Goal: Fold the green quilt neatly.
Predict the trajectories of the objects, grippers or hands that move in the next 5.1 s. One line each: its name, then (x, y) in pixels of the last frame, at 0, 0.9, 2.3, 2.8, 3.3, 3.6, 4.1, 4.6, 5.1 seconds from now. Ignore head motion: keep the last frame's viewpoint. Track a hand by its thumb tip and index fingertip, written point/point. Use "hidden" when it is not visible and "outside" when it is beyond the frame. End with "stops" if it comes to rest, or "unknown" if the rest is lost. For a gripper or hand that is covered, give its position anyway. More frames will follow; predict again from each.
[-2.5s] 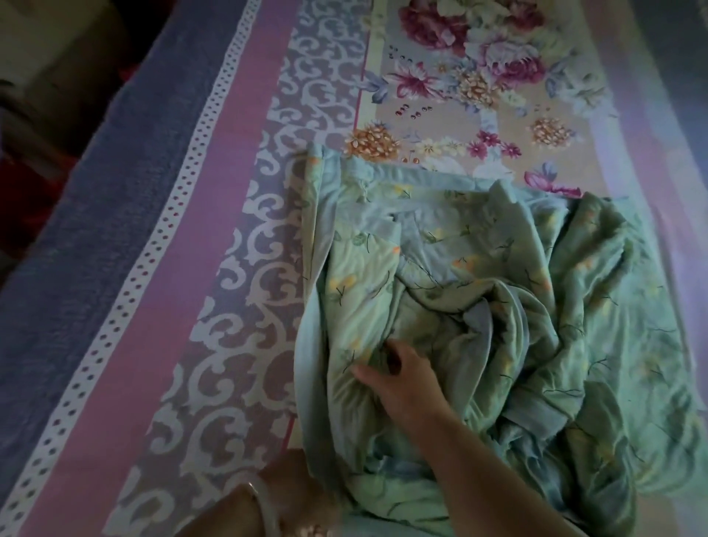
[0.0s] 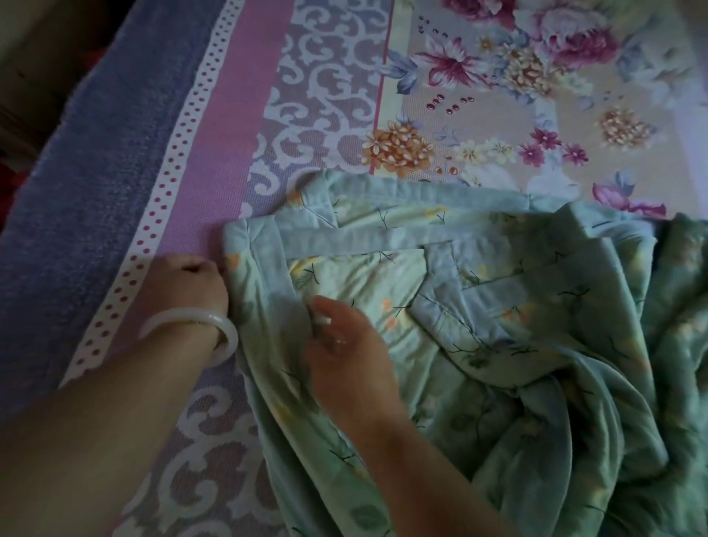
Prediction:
green floral quilt: (509, 382) (534, 374) (553, 441) (548, 425) (528, 439) (515, 440) (520, 471) (526, 471) (505, 423)
left hand: (211, 257)/(214, 267) (349, 334)/(359, 309) outside outside outside outside outside (451, 417)/(365, 360) (477, 319)/(427, 250)
right hand: (308, 340)/(304, 296) (390, 363)/(407, 295) outside outside outside outside outside (557, 388)/(611, 337) (509, 290)/(549, 243)

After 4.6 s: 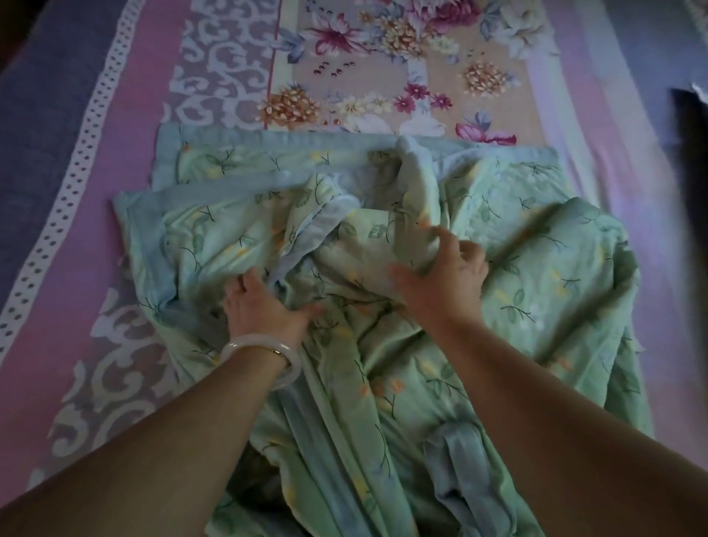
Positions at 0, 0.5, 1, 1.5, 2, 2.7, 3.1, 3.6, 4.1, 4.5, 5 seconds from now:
green floral quilt: (382, 332) (367, 301) (354, 278) (342, 255) (333, 243) (354, 270) (363, 317) (365, 329) (363, 338) (384, 361) (375, 331)
left hand: (325, 302)/(259, 271) (345, 228)/(304, 181) (225, 221)/(233, 210) (250, 202)/(228, 202) (176, 152)/(171, 110) (250, 344)/(259, 325) (257, 524)/(270, 461) (199, 512)/(221, 472) (403, 514)/(381, 437) (421, 408)/(387, 354) (312, 244)/(296, 203)
right hand: (393, 263)/(436, 223) (361, 199)/(388, 160) (383, 200)/(376, 183) (338, 187)/(329, 177) (306, 167)/(308, 113) (355, 326)/(349, 299) (324, 465)/(351, 421) (278, 508)/(276, 453) (437, 450)/(419, 415) (424, 307)/(419, 297) (423, 286)/(462, 202)

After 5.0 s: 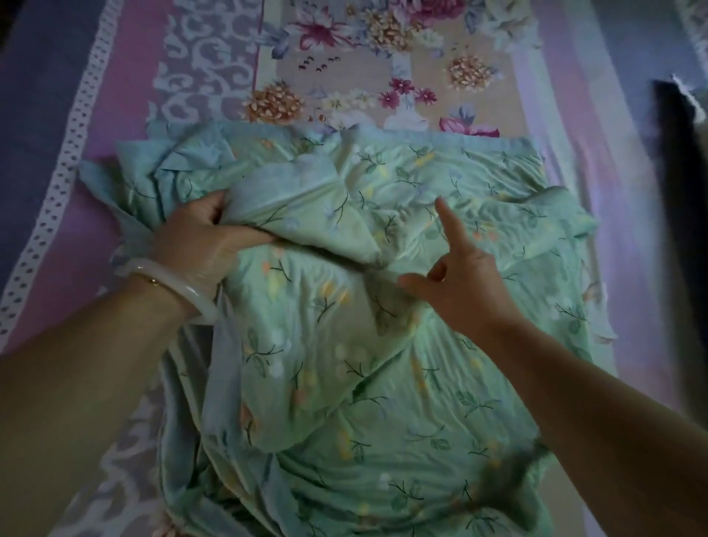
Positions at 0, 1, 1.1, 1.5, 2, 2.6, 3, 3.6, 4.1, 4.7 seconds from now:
green floral quilt: (354, 321) (329, 253) (328, 255) (335, 264) (337, 286) (346, 318) (350, 313) (359, 295) (356, 296) (353, 296)
left hand: (290, 240)/(275, 201) (199, 153)/(185, 157) (198, 152)/(186, 163) (172, 210)/(165, 231) (159, 301)/(175, 308) (125, 351)/(112, 327) outside (424, 448)/(441, 446) (450, 434)/(387, 381) (277, 249)/(257, 221)
right hand: (401, 278)/(438, 197) (309, 180)/(317, 140) (297, 204)/(308, 169) (299, 208)/(310, 172) (330, 325)/(330, 289) (344, 349)/(338, 310) (444, 348)/(430, 346) (540, 440)/(495, 420) (494, 376)/(521, 383) (478, 225)/(474, 237)

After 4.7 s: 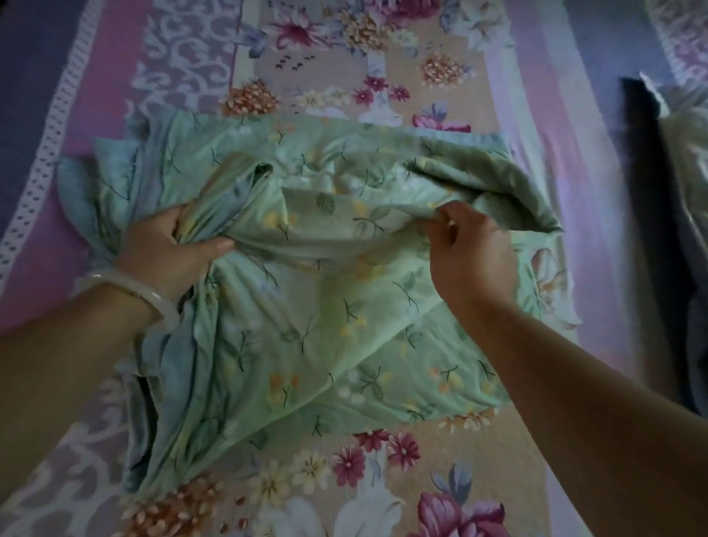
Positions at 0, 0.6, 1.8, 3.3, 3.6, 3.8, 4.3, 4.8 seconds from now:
green floral quilt: (315, 282) (286, 248) (289, 236) (256, 260) (243, 261) (239, 257) (227, 257) (213, 258)
left hand: (240, 236)/(222, 210) (122, 136)/(109, 141) (247, 187)/(244, 150) (153, 369)/(125, 325) (47, 373)/(30, 345) (150, 346)/(136, 319) (110, 365)/(94, 383) (122, 368)/(129, 336)
right hand: (433, 213)/(432, 225) (318, 110)/(310, 106) (304, 188)/(320, 160) (141, 326)/(157, 317) (189, 309)/(178, 315) (188, 312)/(172, 318) (151, 321)/(168, 304) (113, 336)/(60, 308)

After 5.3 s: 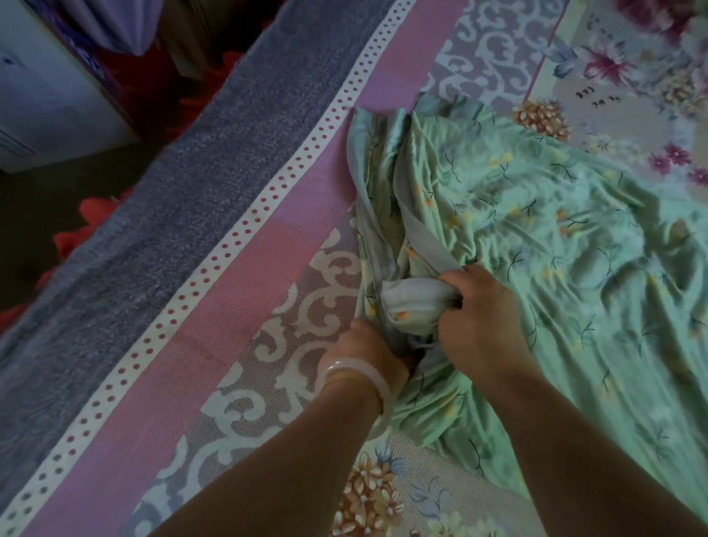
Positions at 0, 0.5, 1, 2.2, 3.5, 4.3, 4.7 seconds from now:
green floral quilt: (542, 299) (543, 304) (531, 299) (533, 301) (528, 300) (518, 295) (526, 295)
left hand: (409, 347)/(372, 339) (289, 303)/(274, 287) (375, 312)/(357, 333) (357, 317)/(343, 303) (367, 273)/(352, 281) (409, 253)/(362, 231) (453, 185)/(406, 187)
right hand: (456, 305)/(435, 286) (465, 306)/(452, 293) (432, 301)/(415, 288) (404, 327)/(397, 337) (443, 315)/(435, 303) (476, 294)/(474, 282) (497, 286)/(495, 277)

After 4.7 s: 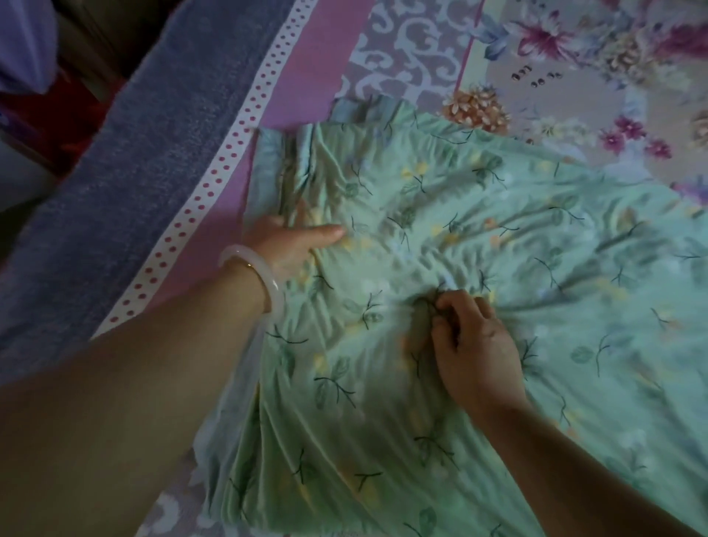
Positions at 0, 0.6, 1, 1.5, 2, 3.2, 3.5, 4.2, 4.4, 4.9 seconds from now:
green floral quilt: (470, 327) (488, 294) (498, 282) (516, 305) (570, 319) (596, 275) (572, 278) (591, 287) (598, 284) (630, 287)
left hand: (359, 215)/(323, 215) (318, 161)/(285, 154) (463, 215)/(459, 176) (479, 288)/(468, 240) (650, 314)/(646, 263) (623, 318)/(597, 279) (624, 317)/(595, 280) (692, 279)/(699, 238) (686, 277)/(694, 238) (704, 282)/(705, 237)
right hand: (442, 315)/(440, 302) (522, 291)/(545, 263) (520, 292)/(542, 259) (540, 295)/(559, 254) outside outside outside outside outside outside

